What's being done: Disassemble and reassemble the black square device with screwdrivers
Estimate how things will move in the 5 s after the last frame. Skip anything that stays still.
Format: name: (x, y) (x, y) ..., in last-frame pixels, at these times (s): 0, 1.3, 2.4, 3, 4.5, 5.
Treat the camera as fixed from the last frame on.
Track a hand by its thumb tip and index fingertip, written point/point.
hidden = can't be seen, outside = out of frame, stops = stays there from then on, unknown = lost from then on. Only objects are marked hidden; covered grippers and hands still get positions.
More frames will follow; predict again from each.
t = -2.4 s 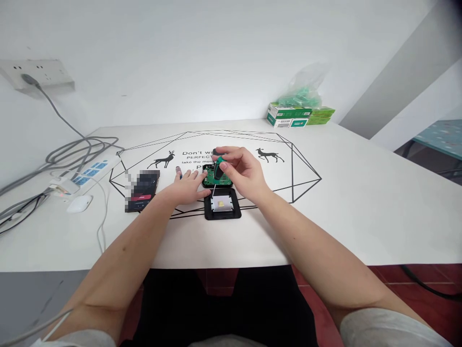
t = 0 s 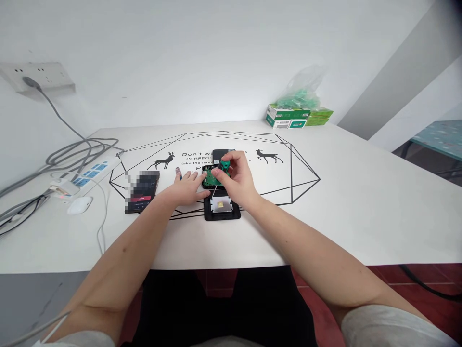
green and black screwdriver: (219, 177) (216, 176) (222, 166) (223, 165) (234, 157) (234, 158)
left hand: (208, 192)/(206, 174) (209, 192)/(205, 175) (185, 173)/(186, 177) (190, 171)/(192, 172) (212, 178)/(209, 178) (212, 177)/(209, 178)
right hand: (211, 170)/(219, 161) (207, 175)/(213, 161) (217, 162)/(222, 153) (219, 161)/(224, 153) (243, 146)/(248, 140) (241, 147)/(248, 140)

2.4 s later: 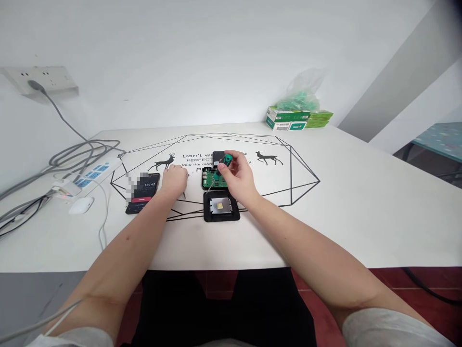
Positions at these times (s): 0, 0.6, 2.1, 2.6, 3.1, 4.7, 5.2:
green and black screwdriver: (222, 168) (223, 167) (234, 159) (233, 159) (232, 160) (219, 174) (215, 184)
left hand: (185, 175)/(186, 178) (190, 173)/(192, 174) (212, 179)/(209, 179) (212, 179)/(209, 179) (212, 178)/(209, 179) (208, 205)/(211, 178) unknown
right hand: (217, 163)/(222, 155) (218, 163)/(224, 155) (242, 148)/(248, 142) (241, 149)/(247, 142) (238, 155)/(243, 143) (218, 173)/(217, 155) (213, 180)/(207, 164)

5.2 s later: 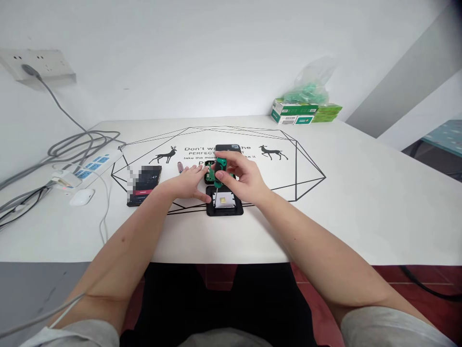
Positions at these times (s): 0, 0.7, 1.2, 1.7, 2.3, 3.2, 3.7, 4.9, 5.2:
right hand: (217, 174)/(211, 157) (211, 179)/(215, 162) (225, 166)/(214, 162) (215, 175)/(224, 164) (221, 169)/(213, 164) (219, 173)/(214, 164) (223, 169)/(219, 163) (213, 174)/(220, 164) (220, 168)/(212, 164)

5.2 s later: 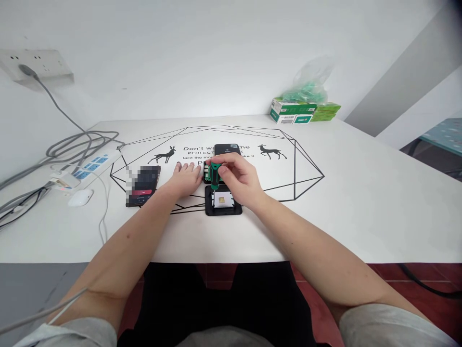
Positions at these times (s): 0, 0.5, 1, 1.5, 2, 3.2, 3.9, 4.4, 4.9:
green and black screwdriver: (214, 179) (217, 179) (213, 180) (216, 180) (217, 178) (211, 166) (235, 153) stops
left hand: (201, 175)/(200, 168) (201, 175)/(201, 169) (201, 176)/(202, 169) (201, 175)/(202, 171) (190, 173)/(197, 165) (184, 174)/(196, 165) (208, 179)/(210, 172) stops
right hand: (218, 168)/(210, 164) (218, 168)/(216, 162) (214, 173)/(210, 167) (219, 169)/(216, 165) (205, 180)/(217, 164) (213, 170)/(211, 162) (242, 149)/(248, 139) (245, 149)/(250, 139) (246, 149)/(250, 139)

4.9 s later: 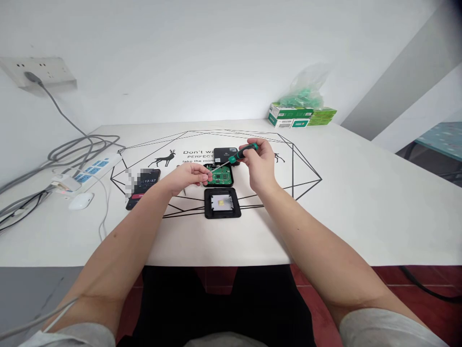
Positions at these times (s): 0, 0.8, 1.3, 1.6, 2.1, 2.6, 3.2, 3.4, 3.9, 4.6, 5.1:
green and black screwdriver: (235, 157) (236, 159) (234, 160) (231, 160) (231, 160) (233, 167) (231, 172) (231, 172) (231, 173) (233, 173) (235, 174)
left hand: (210, 179)/(210, 177) (209, 184)/(211, 185) (211, 187)/(212, 188) (211, 189)/(211, 190) (221, 199)/(219, 198) (209, 178)/(208, 170) (210, 181)/(206, 171) stops
right hand: (245, 152)/(249, 143) (243, 153)/(247, 143) (237, 153)/(241, 143) (232, 151)/(238, 140) (232, 157)/(235, 140) (228, 165)/(227, 148) (224, 170)/(223, 154) (223, 170)/(223, 154) (223, 171)/(223, 155) (222, 172)/(226, 159) (228, 167)/(230, 158)

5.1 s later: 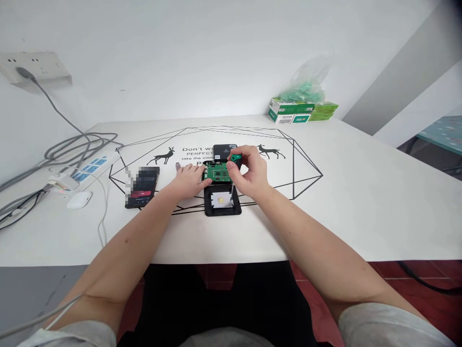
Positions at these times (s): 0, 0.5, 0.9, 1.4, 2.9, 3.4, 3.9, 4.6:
right hand: (228, 164)/(229, 154) (227, 162)/(231, 159) (233, 164)/(224, 159) (223, 165)/(231, 156) (234, 156)/(241, 155) (235, 160)/(230, 159) (229, 156)/(234, 154) (227, 157)/(229, 157)

